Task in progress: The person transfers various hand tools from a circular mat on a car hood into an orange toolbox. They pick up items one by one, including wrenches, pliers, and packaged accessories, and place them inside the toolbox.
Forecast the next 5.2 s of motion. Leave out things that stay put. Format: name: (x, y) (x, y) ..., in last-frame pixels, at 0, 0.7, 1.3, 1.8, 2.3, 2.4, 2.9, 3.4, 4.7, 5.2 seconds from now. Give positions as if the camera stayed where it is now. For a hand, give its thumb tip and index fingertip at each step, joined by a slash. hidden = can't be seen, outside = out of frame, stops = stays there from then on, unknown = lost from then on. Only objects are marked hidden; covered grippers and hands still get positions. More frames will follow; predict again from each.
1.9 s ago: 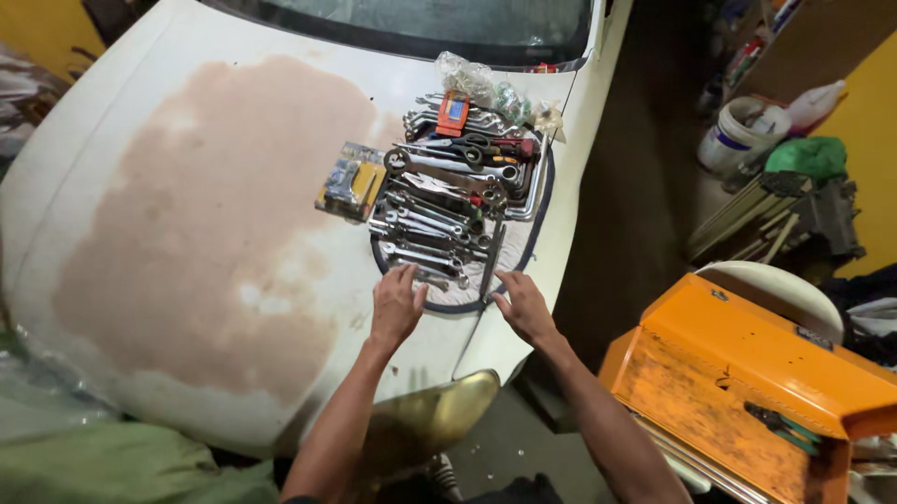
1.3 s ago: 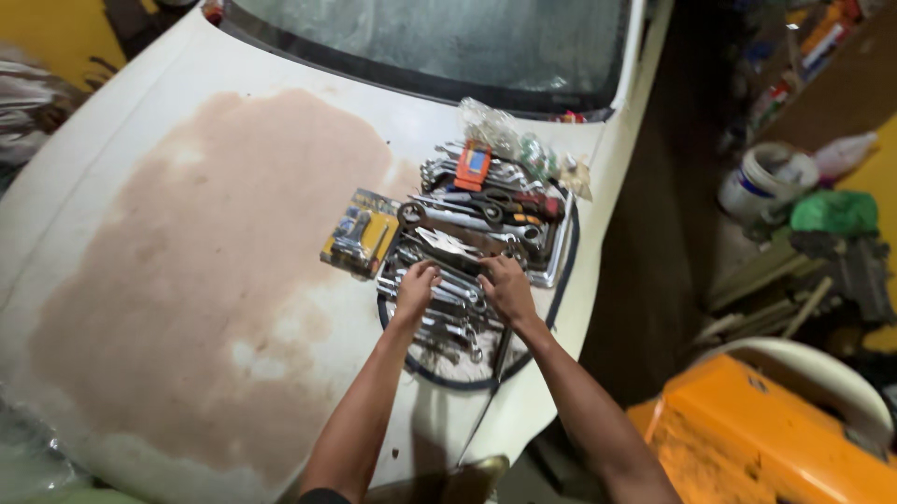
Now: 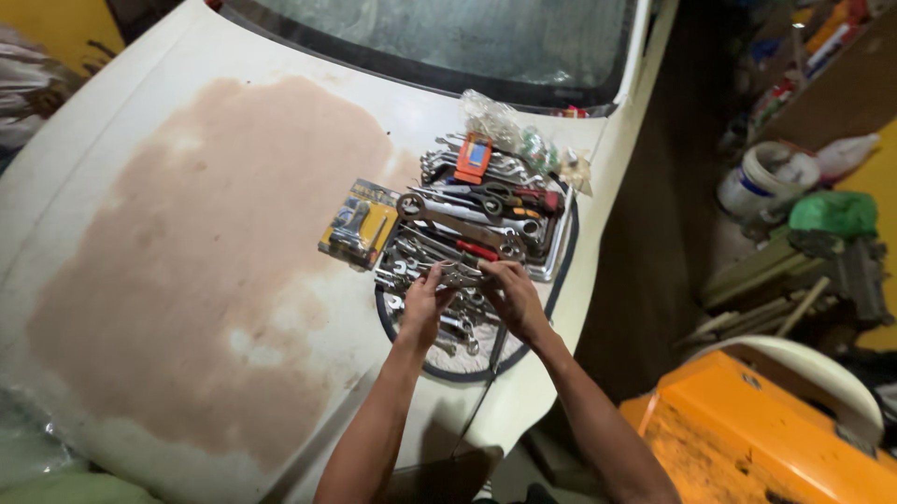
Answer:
silver locking pliers: (460, 274) (542, 327) (686, 413) (750, 487) (760, 496) (760, 494) (775, 464) (770, 452) outside outside
left hand: (435, 266)/(447, 266) (507, 312)/(521, 317) (653, 398)/(658, 396) (722, 469)/(718, 468) (725, 467)/(718, 469) (726, 466)/(719, 467) (745, 442)/(740, 442) (748, 439)/(736, 435) (798, 458)/(795, 418) (713, 432)/(704, 396)
right hand: (483, 290)/(481, 261) (585, 347)/(588, 329) (727, 452)/(729, 436) outside outside outside (810, 483)/(804, 480) (795, 471)/(801, 474) (821, 481)/(862, 456) (780, 473)/(807, 434)

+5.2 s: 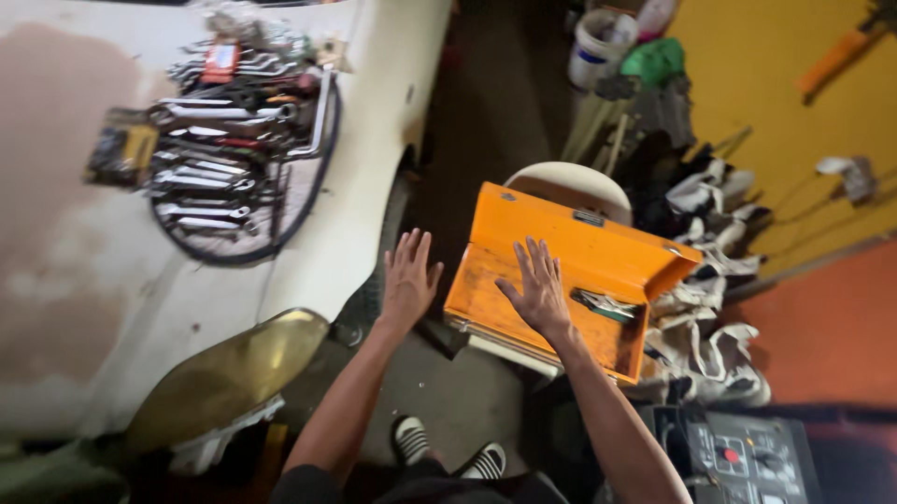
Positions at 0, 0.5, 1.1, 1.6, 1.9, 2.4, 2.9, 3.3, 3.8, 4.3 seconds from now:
dark-handled scissors: (224, 95) (224, 95) (224, 95) (224, 95) (224, 95) (226, 122) (231, 126) (228, 152) (250, 206) (343, 245)
left hand: (439, 266)/(425, 236) (328, 272)/(311, 245) (242, 261)/(248, 237) (211, 228)/(234, 209) (208, 182)/(219, 176) (202, 155)/(209, 148) (215, 155)/(220, 152) (210, 158)/(228, 162) (220, 207)/(237, 208) (314, 242)/(330, 236)
right hand: (499, 284)/(519, 245) (391, 270)/(410, 231) (244, 261)/(248, 243) (217, 204)/(229, 187) (218, 177)/(219, 171) (254, 136)/(257, 125) (256, 135)/(256, 125) (249, 162)/(245, 149) (278, 212)/(299, 190) (379, 256)/(387, 238)

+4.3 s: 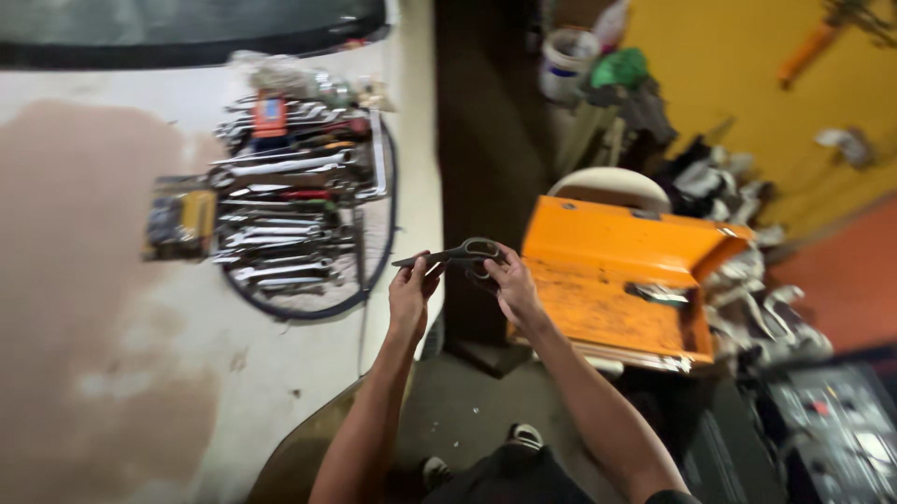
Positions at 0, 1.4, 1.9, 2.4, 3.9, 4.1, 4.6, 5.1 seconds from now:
dark-handled scissors: (454, 256) (669, 257) (664, 262) (638, 290) (650, 302) stops
left hand: (419, 261)/(427, 254) (619, 262)/(618, 262) (613, 270)/(614, 270) (600, 294)/(600, 294) (611, 287)/(601, 277) (626, 282)/(615, 258) (616, 250)/(599, 224) (538, 266)/(515, 244)
right hand: (488, 261)/(487, 243) (702, 272)/(697, 257) (698, 273)/(694, 263) (660, 302)/(660, 302) (654, 302)/(660, 285) (649, 288)/(660, 270) (653, 262)/(666, 234) (601, 272)/(601, 239)

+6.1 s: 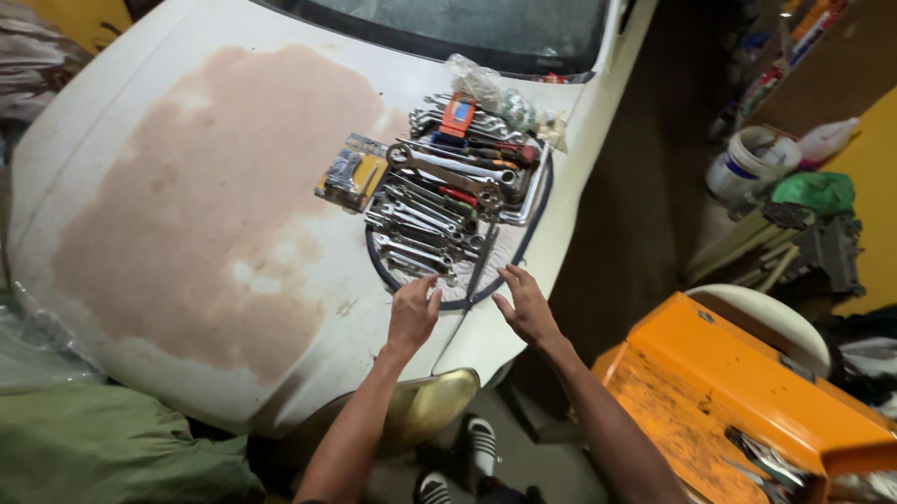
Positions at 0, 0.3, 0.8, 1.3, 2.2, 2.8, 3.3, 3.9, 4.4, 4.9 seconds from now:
yellow blister-packed tool: (352, 174) (352, 174) (352, 174) (352, 174) (350, 175) (361, 174) (387, 226) (496, 286) (618, 343) (689, 400)
left hand: (439, 291)/(436, 277) (418, 264)/(416, 255) (407, 231)/(406, 225) (360, 210)/(354, 207) (353, 214)/(350, 215) (332, 215)/(346, 210) (342, 236)/(360, 228) (447, 286)/(453, 270) (561, 328)/(570, 316) (651, 385)/(642, 369)
right hand: (494, 298)/(500, 268) (470, 269)/(470, 252) (470, 221)/(468, 209) (408, 200)/(401, 188) (370, 146)/(370, 138) (399, 159)/(387, 163) (428, 234)/(423, 222) (538, 308)/(537, 286) (655, 381)/(660, 358) (720, 443)/(724, 419)

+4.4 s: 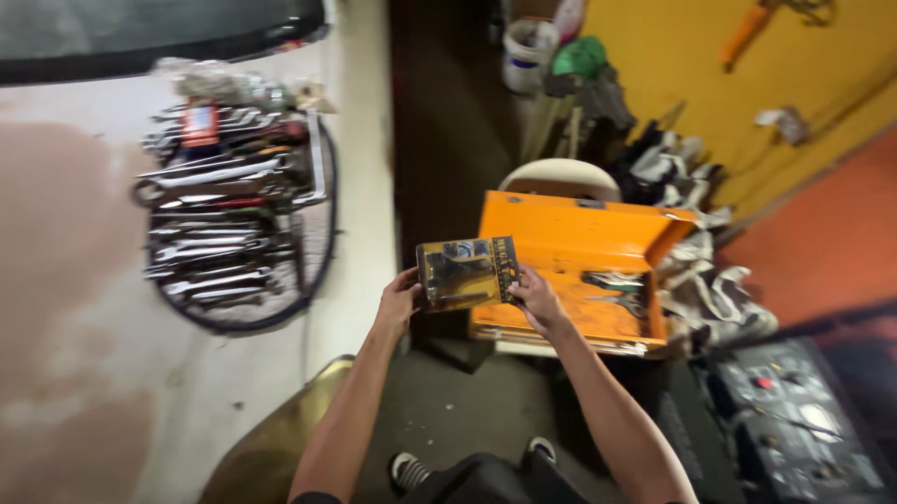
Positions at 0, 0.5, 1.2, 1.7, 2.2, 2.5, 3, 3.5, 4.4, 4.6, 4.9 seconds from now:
yellow blister-packed tool: (467, 273) (546, 285) (567, 303) (590, 284) (594, 285) (590, 288) (587, 289) (604, 312) stops
left hand: (419, 286)/(422, 270) (514, 290)/(505, 280) (544, 305)/(536, 298) (571, 289)/(560, 281) (573, 296)/(563, 287) (572, 300)/(561, 293) (563, 302)/(558, 295) (563, 287)/(552, 265) (443, 288)/(410, 271) (412, 305)/(377, 292) (346, 332)/(308, 319)
right hand: (510, 287)/(506, 265) (581, 304)/(577, 284) (596, 318)/(593, 305) (623, 303)/(626, 289) (618, 305)/(619, 295) (602, 306)/(614, 299) (601, 304)/(611, 300) (611, 298)/(621, 278) (507, 266)/(510, 231) (474, 283)/(476, 244) (409, 313)/(411, 273)

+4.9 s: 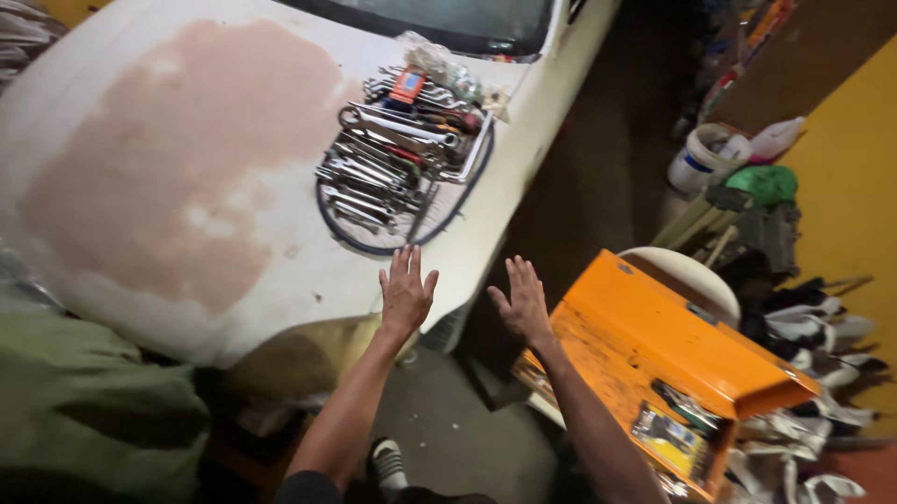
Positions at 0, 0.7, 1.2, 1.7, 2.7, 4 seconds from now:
large rusty double ring wrench: (392, 137) (392, 137) (392, 137) (392, 137) (388, 151) (507, 270)
left hand: (435, 274)/(414, 248) (355, 249)/(339, 226) (364, 216)/(355, 197) (373, 183)/(367, 170) (367, 176)/(363, 166) (463, 259)/(473, 262)
right hand: (491, 290)/(510, 261) (399, 257)/(418, 230) (403, 224)/(410, 205) (419, 184)/(421, 170) (422, 187)/(425, 166) (550, 312)/(584, 306)

